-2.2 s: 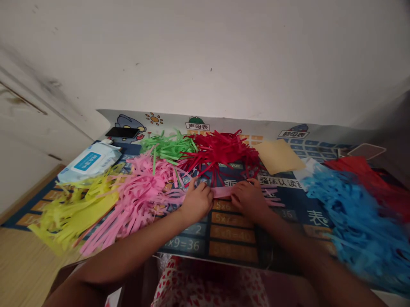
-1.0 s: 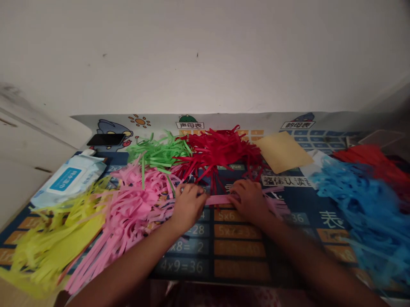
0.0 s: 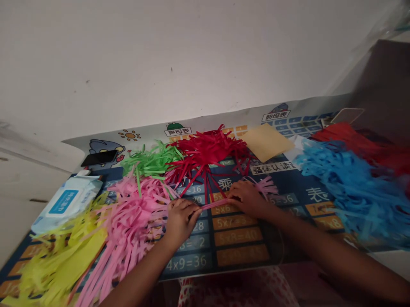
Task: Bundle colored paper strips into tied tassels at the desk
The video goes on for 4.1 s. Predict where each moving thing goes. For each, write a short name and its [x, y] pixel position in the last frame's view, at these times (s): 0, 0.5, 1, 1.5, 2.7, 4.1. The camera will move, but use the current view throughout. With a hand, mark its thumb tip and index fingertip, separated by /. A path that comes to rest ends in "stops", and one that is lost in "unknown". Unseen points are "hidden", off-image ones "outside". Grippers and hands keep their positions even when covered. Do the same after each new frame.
pink fringed paper bundle: [213, 205] [213, 204] [215, 204] [213, 204] [215, 244] hidden
left hand: [201, 209]/[201, 211] [201, 207]/[201, 208] [209, 207]/[211, 207] [202, 204]/[202, 206] [206, 243]/[212, 242] unknown
right hand: [227, 200]/[230, 200] [227, 198]/[229, 198] [220, 198]/[223, 200] [222, 198]/[226, 198] [215, 246]/[220, 244] [240, 204]/[237, 206]

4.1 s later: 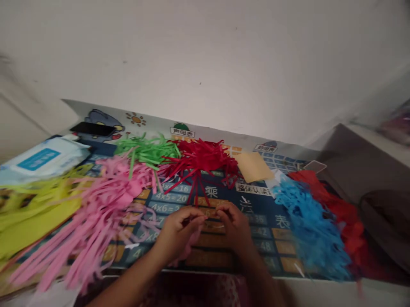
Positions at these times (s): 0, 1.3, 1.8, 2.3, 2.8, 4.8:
pink fringed paper bundle: hidden [190, 233] [187, 237] [190, 252] [188, 245] [186, 276]
right hand: [223, 211]/[219, 213] [205, 229]/[204, 229] [205, 232]/[202, 235] [200, 241]/[198, 245] [199, 241]/[197, 245] [181, 255]/[182, 260]

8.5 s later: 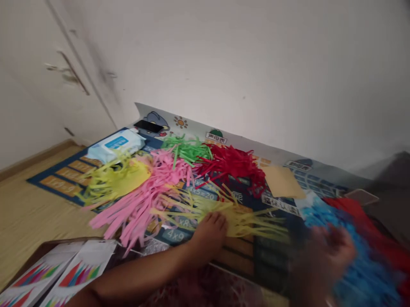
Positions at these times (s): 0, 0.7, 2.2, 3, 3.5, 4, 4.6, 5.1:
yellow fringed paper bundle: [224, 217] [221, 212] [222, 213] [220, 212] [227, 210] [225, 209] stops
left hand: [223, 234]/[228, 223] [223, 236]/[224, 233] [214, 204]/[209, 209] [215, 201]/[208, 203] [216, 199]/[216, 203] [217, 214]/[221, 209] [212, 206]/[213, 202] [208, 205]/[216, 203]
right hand: [301, 226]/[298, 213] [223, 228]/[226, 210] [232, 211]/[231, 214] [231, 212]/[231, 217] [239, 221]/[237, 217] [229, 221]/[227, 217] [236, 214]/[233, 216] [237, 215]/[233, 215]

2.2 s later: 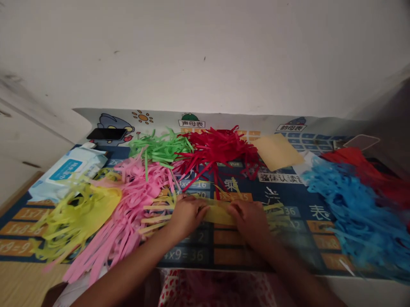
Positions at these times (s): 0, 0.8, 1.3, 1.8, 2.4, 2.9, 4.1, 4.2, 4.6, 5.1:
yellow fringed paper bundle: [218, 212] [217, 210] [222, 208] [220, 208] [219, 204] [217, 206] [217, 205] [217, 205] [223, 203] [217, 205]
left hand: [207, 206]/[203, 212] [208, 199]/[201, 204] [208, 199]/[210, 202] [212, 216]/[216, 209] [204, 210]/[205, 204] [200, 208]/[208, 203] [204, 201]/[197, 207] [203, 200]/[196, 206] [211, 211]/[214, 206] [211, 208]/[215, 203]
right hand: [228, 207]/[229, 209] [228, 206]/[230, 211] [238, 218]/[234, 214] [228, 220]/[225, 215] [233, 208]/[231, 210] [235, 208]/[232, 209] [231, 202]/[238, 209] [231, 202]/[237, 209] [233, 212]/[232, 212] [224, 209]/[222, 200]

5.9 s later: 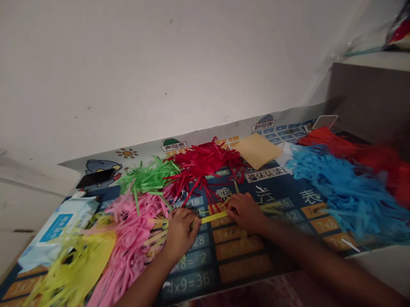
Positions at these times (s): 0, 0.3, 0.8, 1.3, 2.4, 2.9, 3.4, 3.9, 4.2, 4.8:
yellow fringed paper bundle: [213, 217] [213, 216] [215, 214] [213, 217] [231, 294] [225, 285] [200, 265] [207, 282] [209, 292] [214, 295]
left hand: [199, 218]/[199, 222] [199, 218]/[202, 219] [208, 219]/[210, 219] [202, 219]/[202, 222] [211, 286]/[225, 274] [222, 270]/[229, 268] [200, 235]/[204, 245] [214, 239]/[219, 239] [217, 249]/[222, 249] [222, 257]/[224, 263]
right hand: [227, 208]/[232, 211] [227, 209]/[229, 209] [219, 212]/[221, 211] [223, 209]/[226, 210] [222, 285]/[226, 275] [228, 256]/[234, 258] [236, 181]/[235, 183] [224, 243]/[223, 240] [226, 249]/[224, 250] [231, 254]/[231, 249]

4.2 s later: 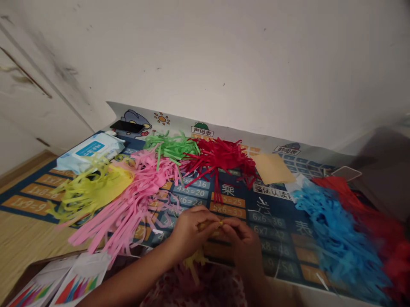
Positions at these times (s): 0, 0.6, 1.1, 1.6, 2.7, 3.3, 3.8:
yellow fringed paper bundle: [200, 247] [202, 251] [203, 252] [205, 249] [210, 248] [209, 247] [209, 253]
thin white twist tie: hidden hidden hidden hidden hidden [252, 209] [225, 228]
left hand: [217, 221]/[220, 224] [220, 228]/[219, 234] [222, 228]/[222, 230] [223, 226]/[222, 230] [225, 235]/[231, 237] [225, 223]/[223, 222] [221, 229]/[215, 224]
right hand: [224, 225]/[220, 226] [225, 231]/[225, 229] [227, 230]/[227, 229] [226, 230]/[227, 226] [232, 237]/[231, 236] [256, 210]/[255, 215] [230, 234]/[229, 241]

